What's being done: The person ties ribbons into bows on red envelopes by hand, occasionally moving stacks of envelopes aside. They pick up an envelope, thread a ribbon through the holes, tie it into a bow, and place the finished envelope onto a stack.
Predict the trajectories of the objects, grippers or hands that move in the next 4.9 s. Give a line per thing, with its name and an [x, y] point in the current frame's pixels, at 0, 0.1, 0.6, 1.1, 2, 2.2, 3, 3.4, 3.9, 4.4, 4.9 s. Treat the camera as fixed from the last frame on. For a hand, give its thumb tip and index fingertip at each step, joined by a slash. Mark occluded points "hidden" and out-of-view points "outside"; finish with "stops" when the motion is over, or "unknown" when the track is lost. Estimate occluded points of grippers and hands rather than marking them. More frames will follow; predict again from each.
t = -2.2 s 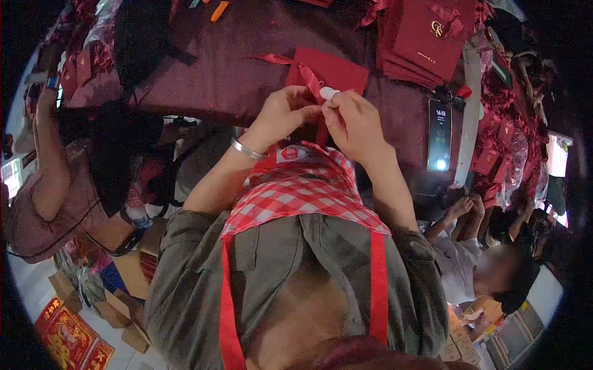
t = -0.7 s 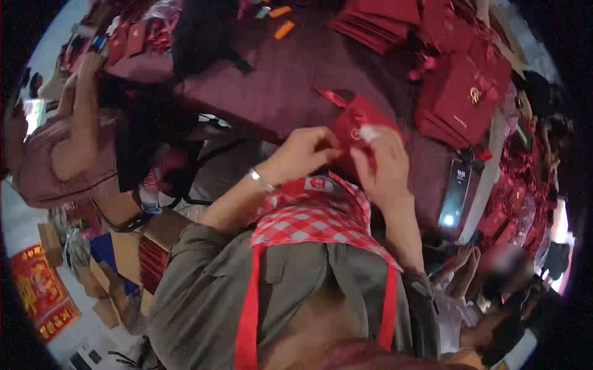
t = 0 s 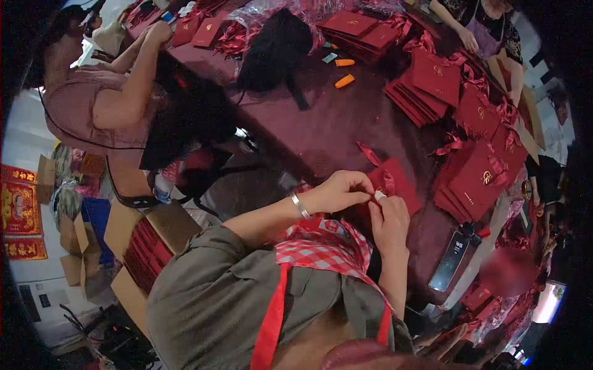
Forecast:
left hand: [367, 199]/[369, 194] [367, 199]/[368, 196] [361, 175]/[364, 168] [370, 169]/[371, 160] [361, 189]/[367, 185] [358, 189]/[363, 185] [360, 190]/[365, 184] [361, 189]/[365, 186] [362, 191]/[361, 188] [363, 190]/[362, 186] [359, 189]/[365, 179]
right hand: [375, 205]/[379, 196] [374, 204]/[379, 197] [377, 205]/[381, 201] [382, 194]/[384, 187] [383, 192]/[386, 185] [385, 192]/[387, 185] [385, 192]/[388, 186] [387, 192]/[390, 186] [375, 197]/[375, 197] [373, 189]/[376, 192] [368, 191]/[370, 186]

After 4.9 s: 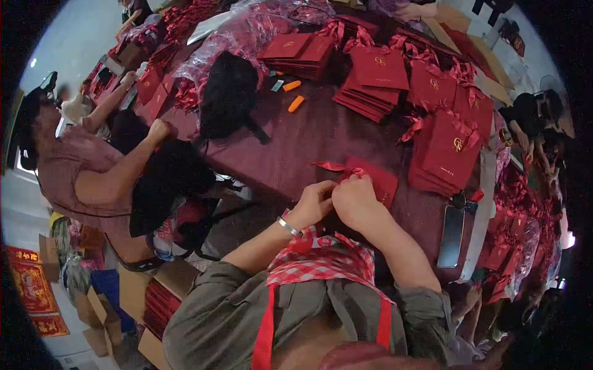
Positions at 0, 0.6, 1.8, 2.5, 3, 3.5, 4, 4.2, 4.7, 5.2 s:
red envelope with gold logo: [368, 187] [365, 182] [357, 184] stops
red satin ribbon: [352, 171] [351, 167] [346, 172] [345, 181] [351, 172] [355, 174] [345, 179] [345, 178] [343, 178] [336, 178]
left hand: [337, 200]/[340, 190] [335, 198]/[336, 185] [330, 195]/[331, 190] [314, 191]/[313, 186] [317, 189]/[318, 184] [315, 186]/[315, 184] [303, 171]/[303, 167] [305, 171]/[306, 168] [308, 171]/[311, 166] [294, 165]/[294, 161]
right hand: [344, 199]/[346, 195] [340, 198]/[343, 192] [352, 203]/[380, 171] [360, 186]/[376, 163] [364, 171]/[377, 152] [367, 168]/[374, 156] [372, 166]/[371, 157] [372, 166]/[368, 159] [366, 167]/[363, 164] [362, 170]/[362, 164]

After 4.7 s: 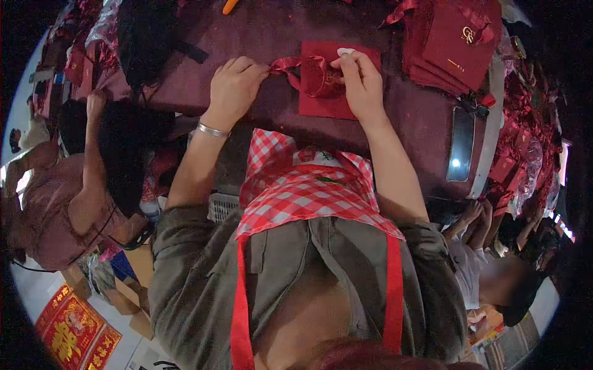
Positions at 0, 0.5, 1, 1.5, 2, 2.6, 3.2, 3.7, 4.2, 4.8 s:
red envelope with gold logo: [337, 80] [336, 80] [336, 78] [318, 101] [327, 95] [319, 70] stops
red satin ribbon: [315, 75] [306, 77] [306, 75] [292, 95] [270, 91] [256, 78] stops
bunch of red satin ribbons: hidden hidden hidden hidden hidden [104, 46] [110, 44] [68, 29] [204, 24] [225, 21]
left hand: [263, 77]/[266, 69] [243, 74]/[243, 70] [243, 73]/[241, 70] [220, 87]/[220, 81] [223, 120]/[224, 109] [106, 51]/[105, 48] [108, 41]/[113, 38] unknown
right hand: [342, 58]/[338, 54] [337, 62]/[336, 55] [320, 130]/[326, 88] [339, 143]/[335, 125] [386, 82]/[412, 51] [321, 112]/[325, 86] [321, 112]/[327, 88] [321, 110]/[327, 86] stops

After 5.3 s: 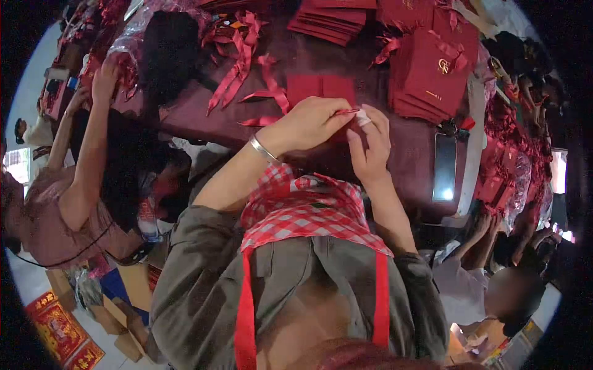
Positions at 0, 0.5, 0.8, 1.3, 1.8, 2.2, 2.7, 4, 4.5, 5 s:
red envelope with gold logo: [321, 96] [321, 96] [321, 96] [320, 110] [323, 112] [325, 117] [325, 113] [322, 124] [320, 135] [324, 125]
red satin ribbon: [278, 92] [294, 101] [355, 139] [314, 127] [322, 125] [321, 127] [322, 124] [322, 135] stops
left hand: [348, 119]/[344, 115] [347, 140]/[353, 129] [314, 94]/[312, 79] [297, 84]/[290, 74] [302, 89]/[297, 81] [306, 99]/[302, 89] [312, 95]/[314, 84] [295, 99]/[300, 94] [303, 103]/[306, 96] [304, 105]/[302, 89]
right hand: [348, 131]/[357, 113] [354, 138]/[356, 130] [408, 200]/[421, 194] [331, 109]/[334, 103] [333, 119]/[336, 114] [333, 121]/[337, 117] [335, 121]/[337, 115] [311, 102]/[316, 99] [307, 109]/[308, 103] [316, 102]/[321, 89]

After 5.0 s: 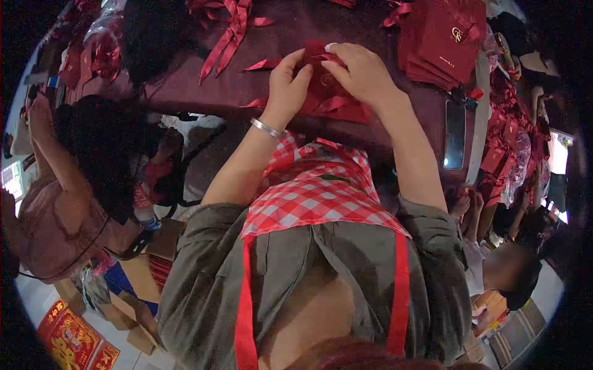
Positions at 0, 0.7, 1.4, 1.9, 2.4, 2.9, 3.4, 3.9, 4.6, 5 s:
red envelope with gold logo: [332, 88] [328, 87] [336, 81] [336, 81] [338, 82] [337, 81] [338, 76] [339, 75] stops
red satin ribbon: [331, 102] [337, 105] [369, 65] [369, 65] [370, 66] [368, 63] [364, 60] [366, 64] [369, 58] [371, 57]
left hand: [309, 67]/[307, 50] [312, 67]/[308, 47] [305, 66]/[306, 54] [301, 107]/[295, 89] [303, 106]/[303, 94] [302, 106]/[301, 93] [301, 108]/[304, 97] [301, 107]/[301, 91] [317, 83]/[313, 80] [318, 82]/[313, 87]
right hand: [325, 62]/[330, 48] [330, 79]/[333, 60] [321, 103]/[321, 94] [323, 92]/[324, 85] [324, 93]/[324, 89] [318, 96]/[321, 91] [310, 104]/[314, 98] [316, 97]/[318, 93] [328, 92]/[326, 83] [326, 101]/[329, 84]

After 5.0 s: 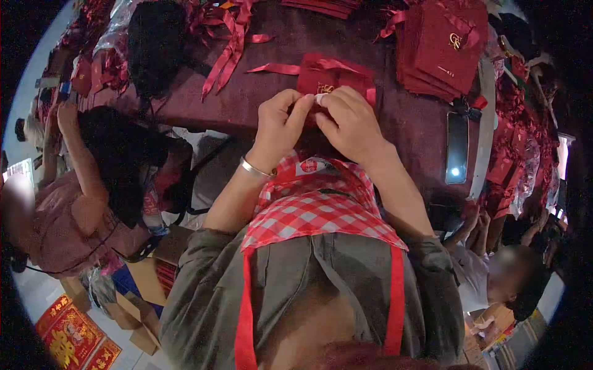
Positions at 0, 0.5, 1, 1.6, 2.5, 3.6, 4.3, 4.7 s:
red envelope with gold logo: [335, 83] [335, 83] [335, 83] [335, 83] [335, 83] [334, 101] [330, 111] [295, 122]
red satin ribbon: [362, 72] [357, 75] [352, 78] [349, 87] [350, 90] [341, 60] [437, 123] outside
left hand: [310, 99]/[306, 105] [310, 100]/[312, 115] [313, 126]/[318, 114] [310, 129]/[309, 122] [312, 133]/[310, 129] [318, 72]/[316, 61] [336, 83]/[338, 73] [224, 77]/[217, 70]
right hand: [318, 118]/[321, 102] [324, 119]/[325, 107] [329, 121]/[332, 116] [326, 138]/[329, 120] [320, 141]/[325, 131] [435, 11]/outside unknown

